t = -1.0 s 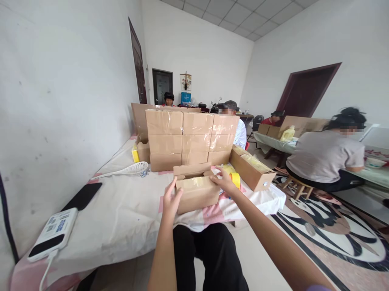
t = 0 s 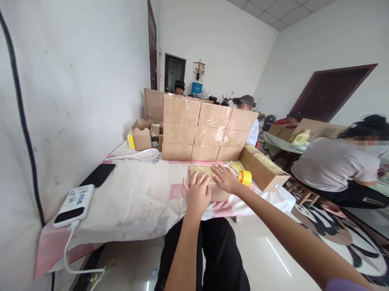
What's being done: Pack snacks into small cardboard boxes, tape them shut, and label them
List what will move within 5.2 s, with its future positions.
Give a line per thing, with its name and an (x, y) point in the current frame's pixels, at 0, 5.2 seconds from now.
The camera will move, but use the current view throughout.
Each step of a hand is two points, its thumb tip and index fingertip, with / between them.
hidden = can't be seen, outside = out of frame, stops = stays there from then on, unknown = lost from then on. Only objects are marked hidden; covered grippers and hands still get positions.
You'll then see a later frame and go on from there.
small cardboard box with tape-marked flaps: (208, 184) (202, 174)
orange and blue tape dispenser with yellow roll: (244, 179) (251, 187)
right hand: (213, 175)/(211, 167) (253, 177)/(252, 175)

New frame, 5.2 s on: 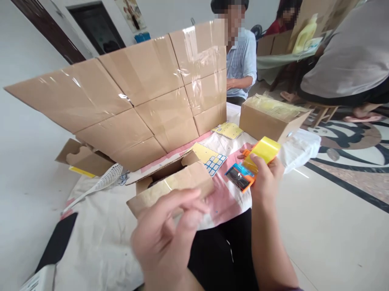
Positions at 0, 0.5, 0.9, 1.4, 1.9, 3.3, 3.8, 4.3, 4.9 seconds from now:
orange and blue tape dispenser with yellow roll: (254, 163) (242, 179) (230, 181) (231, 181) (239, 171) (227, 174) stops
right hand: (251, 153)/(249, 148) (242, 159)/(235, 164) (229, 160)/(224, 170) (232, 158)/(231, 171) (247, 154)/(236, 161) (229, 158)/(223, 161) (233, 154)/(228, 165) (234, 155)/(228, 159) (229, 156)/(225, 158)

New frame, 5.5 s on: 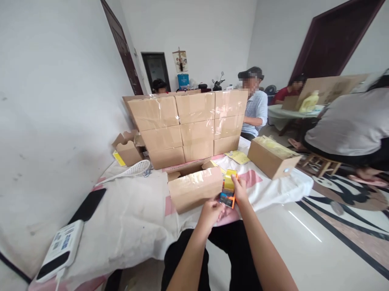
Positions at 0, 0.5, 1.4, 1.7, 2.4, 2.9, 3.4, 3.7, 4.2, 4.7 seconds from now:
orange and blue tape dispenser with yellow roll: (229, 188) (235, 202) (240, 208) (244, 207) (247, 210) (249, 213) (246, 212) (246, 210) (283, 218) outside
left hand: (227, 202)/(223, 213) (226, 214)/(227, 226) (230, 221)/(227, 234) (230, 224)/(228, 237) (232, 226)/(227, 234) (245, 232)/(239, 241) (239, 231)/(236, 240) (235, 229)/(230, 242) (238, 232)/(230, 247) (262, 246)/(253, 257)

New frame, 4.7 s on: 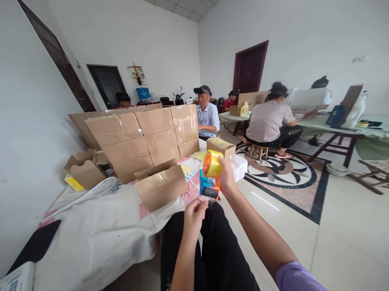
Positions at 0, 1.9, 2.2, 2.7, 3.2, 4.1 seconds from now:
orange and blue tape dispenser with yellow roll: (211, 175) hidden (201, 169) stops
strip of clear tape: hidden (172, 214) (176, 203) (177, 204) (181, 162) (163, 166)
left hand: (206, 200)/(205, 211) (166, 207)/(167, 221) (169, 208)/(168, 223) (173, 211)/(170, 227) (153, 174)/(156, 164) (167, 182)/(163, 173)

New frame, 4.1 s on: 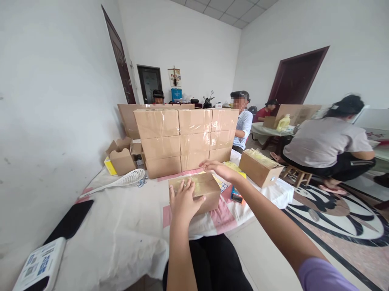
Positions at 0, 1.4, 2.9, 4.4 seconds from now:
small cardboard box with tape-marked flaps: (196, 194) (194, 193) (291, 190) (252, 161)
strip of clear tape: (199, 174) (197, 186) hidden hidden
left hand: (202, 195)/(196, 182) (201, 196)/(196, 181) (187, 187)/(188, 184) (193, 187)/(197, 189)
right hand: (206, 169)/(202, 173) (214, 207)/(206, 189) (295, 200)/(332, 191) (242, 152)/(250, 145)

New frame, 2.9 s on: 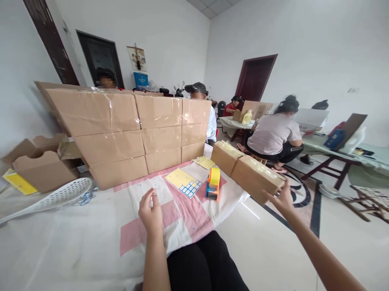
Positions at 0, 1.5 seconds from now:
small cardboard box with tape-marked flaps: (258, 179) (224, 156)
left hand: (154, 195)/(155, 190) (161, 195)/(167, 195)
right hand: (263, 190)/(289, 177) (216, 147)/(223, 139)

